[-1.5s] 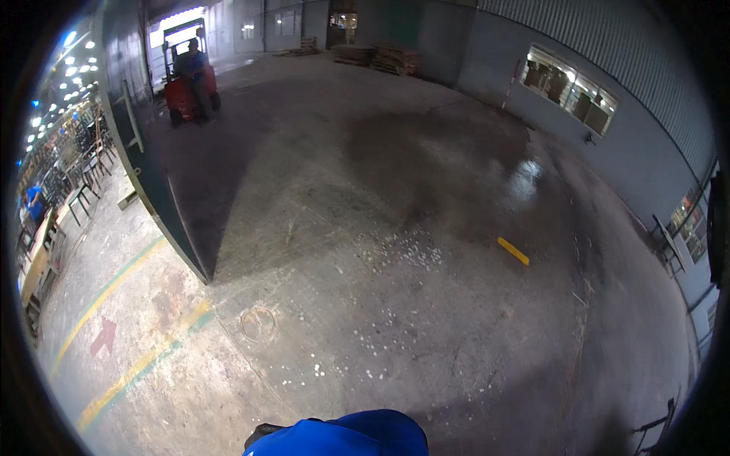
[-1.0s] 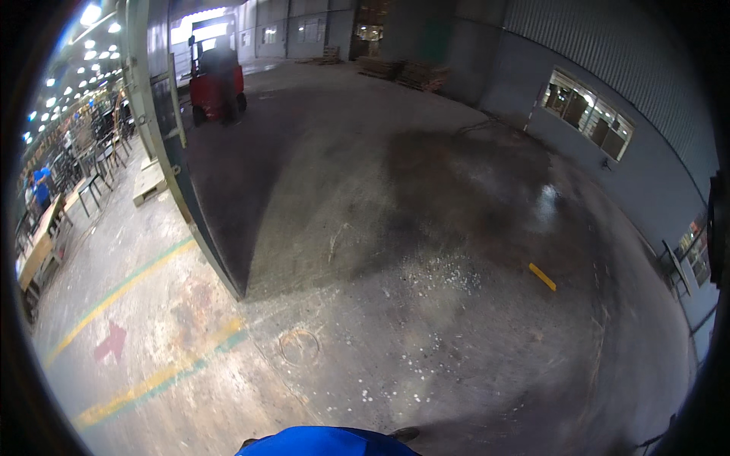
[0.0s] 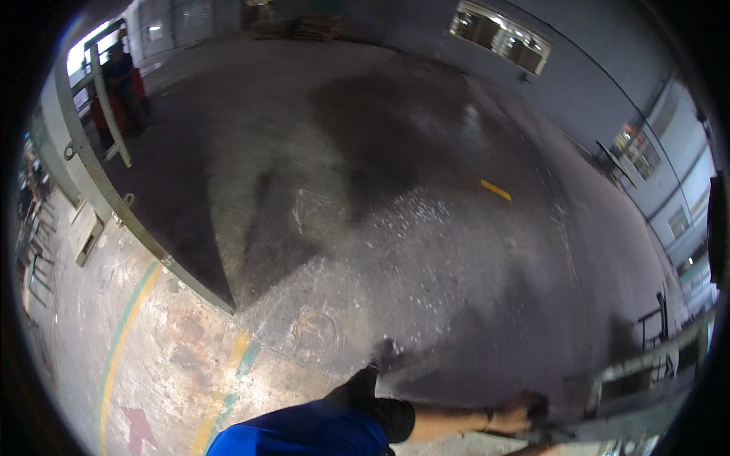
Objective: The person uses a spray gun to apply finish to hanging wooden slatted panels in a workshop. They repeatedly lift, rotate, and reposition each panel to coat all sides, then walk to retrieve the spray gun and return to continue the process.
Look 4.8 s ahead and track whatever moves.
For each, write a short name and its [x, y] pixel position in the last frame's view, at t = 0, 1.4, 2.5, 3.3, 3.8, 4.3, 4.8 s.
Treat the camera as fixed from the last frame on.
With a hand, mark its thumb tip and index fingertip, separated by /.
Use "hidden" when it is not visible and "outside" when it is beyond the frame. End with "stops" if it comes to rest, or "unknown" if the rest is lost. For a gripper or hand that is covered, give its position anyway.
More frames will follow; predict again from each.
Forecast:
left hand: [538, 414]/[543, 406] outside unknown

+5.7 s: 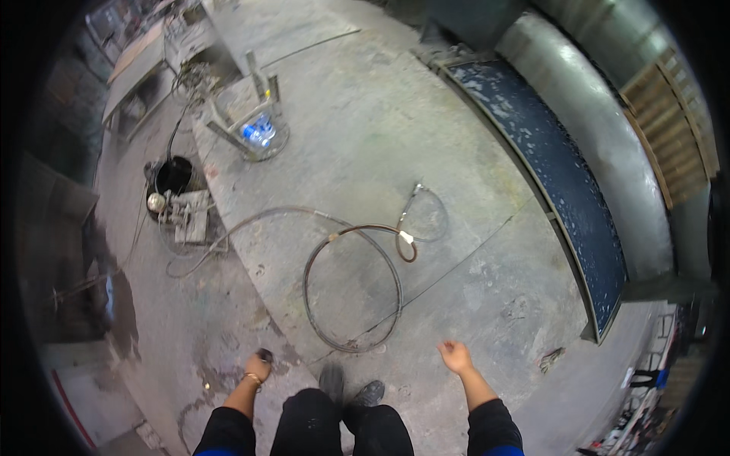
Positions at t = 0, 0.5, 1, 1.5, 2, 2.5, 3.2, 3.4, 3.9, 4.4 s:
metal spray gun with hose: [417, 188] [416, 191] [437, 215] [452, 212] [431, 151] [421, 107] [472, 45] [483, 25] [569, 93] [591, 107]
left hand: [270, 361]/[266, 358] [275, 417]/[281, 423] [331, 337]/[330, 343] [446, 211]/[405, 219] [557, 36]/[539, 54] unknown
right hand: [437, 346]/[446, 344] [399, 246]/[410, 246] [427, 179]/[435, 180] [449, 146]/[452, 142] [516, 16]/[509, 6] [478, 87]/[473, 90] [451, 35]/[450, 43] [481, 2]/[477, 10] [580, 47]/[574, 55] [619, 62]/[607, 65]

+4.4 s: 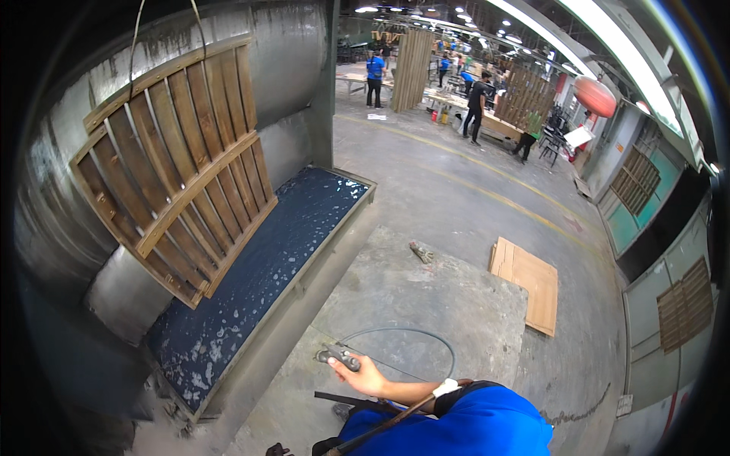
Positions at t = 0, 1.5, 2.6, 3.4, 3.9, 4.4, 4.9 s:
metal spray gun with hose: [340, 358] [381, 366] [378, 274] [388, 266] [374, 254] [390, 298] [439, 343]
wooden slatted panel: [182, 182] [182, 182] [190, 172] [188, 165] [178, 175] [207, 179] [214, 189]
left hand: [277, 445]/[280, 442] [142, 303]/[131, 296] [127, 259]/[120, 263] [133, 263]/[133, 277] [112, 270]/[107, 278] [215, 244]/[193, 235] [310, 239]/[266, 217]
right hand: [330, 360]/[339, 372] [379, 365]/[370, 379] [376, 270]/[370, 285] [388, 262]/[379, 274] [374, 251]/[365, 265] [388, 296]/[378, 311] [439, 338]/[426, 350]

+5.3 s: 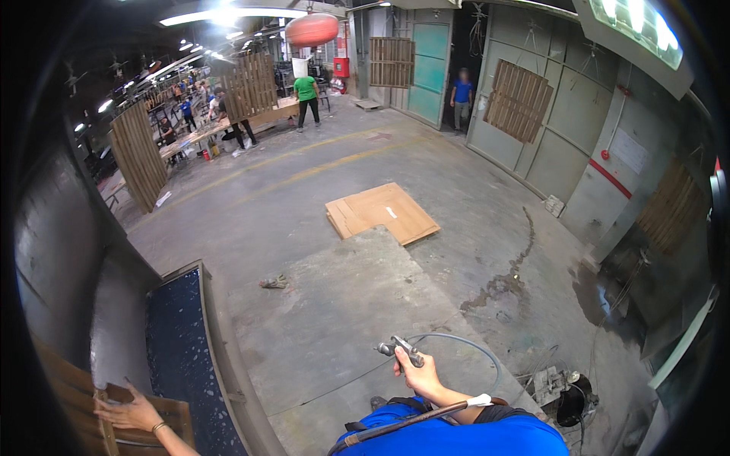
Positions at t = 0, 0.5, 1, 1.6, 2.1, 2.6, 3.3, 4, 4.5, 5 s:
metal spray gun with hose: [401, 349] [377, 332] [328, 310] [318, 312] [333, 334] [315, 363] [334, 384] [301, 361] [285, 276] [285, 264]
wooden slatted panel: [103, 416] hidden [119, 451] outside hidden hidden hidden hidden [133, 421] [141, 375]
left hand: [119, 379]/[95, 398] [138, 408]/[109, 421] [138, 444]/outside outside unknown
right hand: [396, 350]/[396, 365] [377, 329]/[380, 341] [326, 310]/[330, 326] [315, 314]/[318, 324] [330, 329]/[341, 338] [313, 357]/[320, 366] [330, 385]/[332, 391] [299, 362]/[304, 373] [285, 276]/[287, 290] [285, 263]/[289, 275]

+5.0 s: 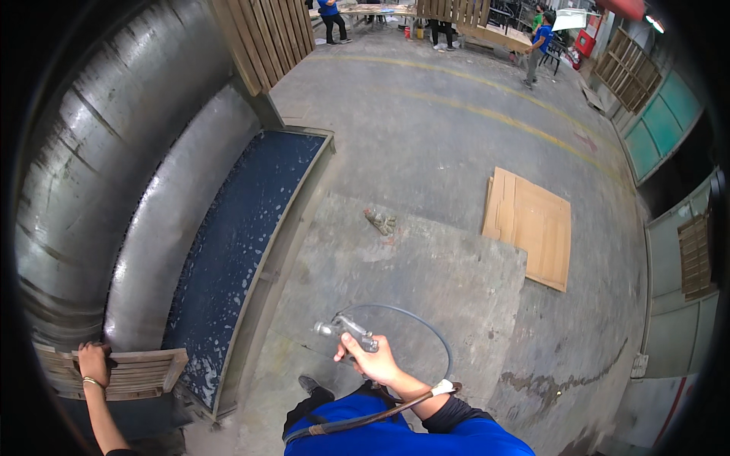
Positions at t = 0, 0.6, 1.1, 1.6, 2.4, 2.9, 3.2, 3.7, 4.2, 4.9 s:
metal spray gun with hose: [347, 331] [332, 343] [328, 348] [322, 354] [302, 364] [303, 368] [309, 369] [201, 401] [154, 395] [72, 349]
wooden slatted panel: [108, 372] [127, 392] [122, 394] [94, 403] hidden [92, 411] [104, 420] [113, 421] [93, 413] [93, 413]
left hand: [112, 363]/[107, 356] [102, 384]/[94, 372] [96, 392]/[89, 375] [83, 402]/[80, 388] unknown
right hand: [344, 336]/[339, 348] [331, 345]/[338, 362] [334, 344]/[343, 364] [354, 330]/[339, 373] [311, 345]/[309, 371] [313, 351]/[310, 373] [323, 357]/[323, 381] [201, 404]/[214, 411] [144, 388]/[171, 407] [69, 350]/[84, 357]

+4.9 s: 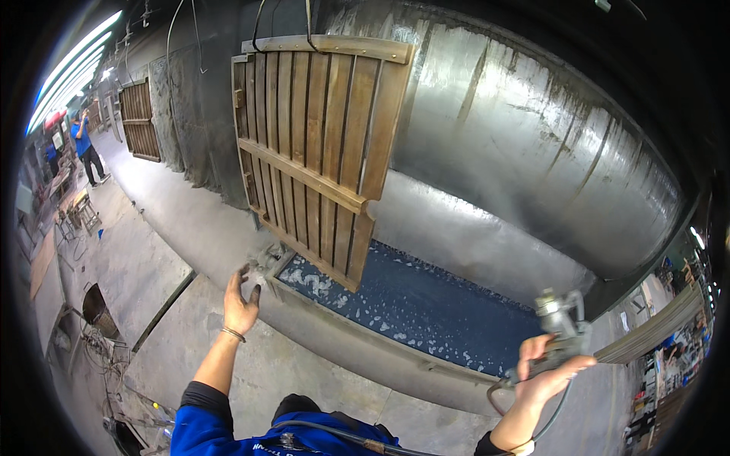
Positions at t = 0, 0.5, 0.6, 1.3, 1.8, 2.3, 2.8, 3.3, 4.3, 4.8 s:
metal spray gun with hose: [561, 325] [431, 381] [412, 370] [357, 296] [334, 288] [313, 281] [314, 291] [321, 296] [289, 156] [285, 138]
wooden slatted panel: [314, 160] [314, 160] [311, 161] [299, 148] [298, 150] [300, 156] [296, 162] [304, 164] [320, 150] [311, 141]
left hand: [256, 288]/[246, 264] [208, 180]/[194, 164] [211, 160]/[192, 148] [217, 127]/[217, 134] [218, 129]/[216, 135] [216, 131]/[216, 139] [214, 129]/[215, 138] [222, 115]/[224, 124] [228, 120]/[232, 127] [225, 120]/[226, 128]
right hand: [594, 366]/[543, 344] [447, 381]/[429, 380] [429, 373]/[409, 372] [374, 296]/[357, 305] [350, 290]/[328, 305] [325, 280]/[310, 302] [320, 294]/[306, 313] [330, 299]/[311, 311] [229, 173]/[300, 183] [236, 149]/[304, 155]

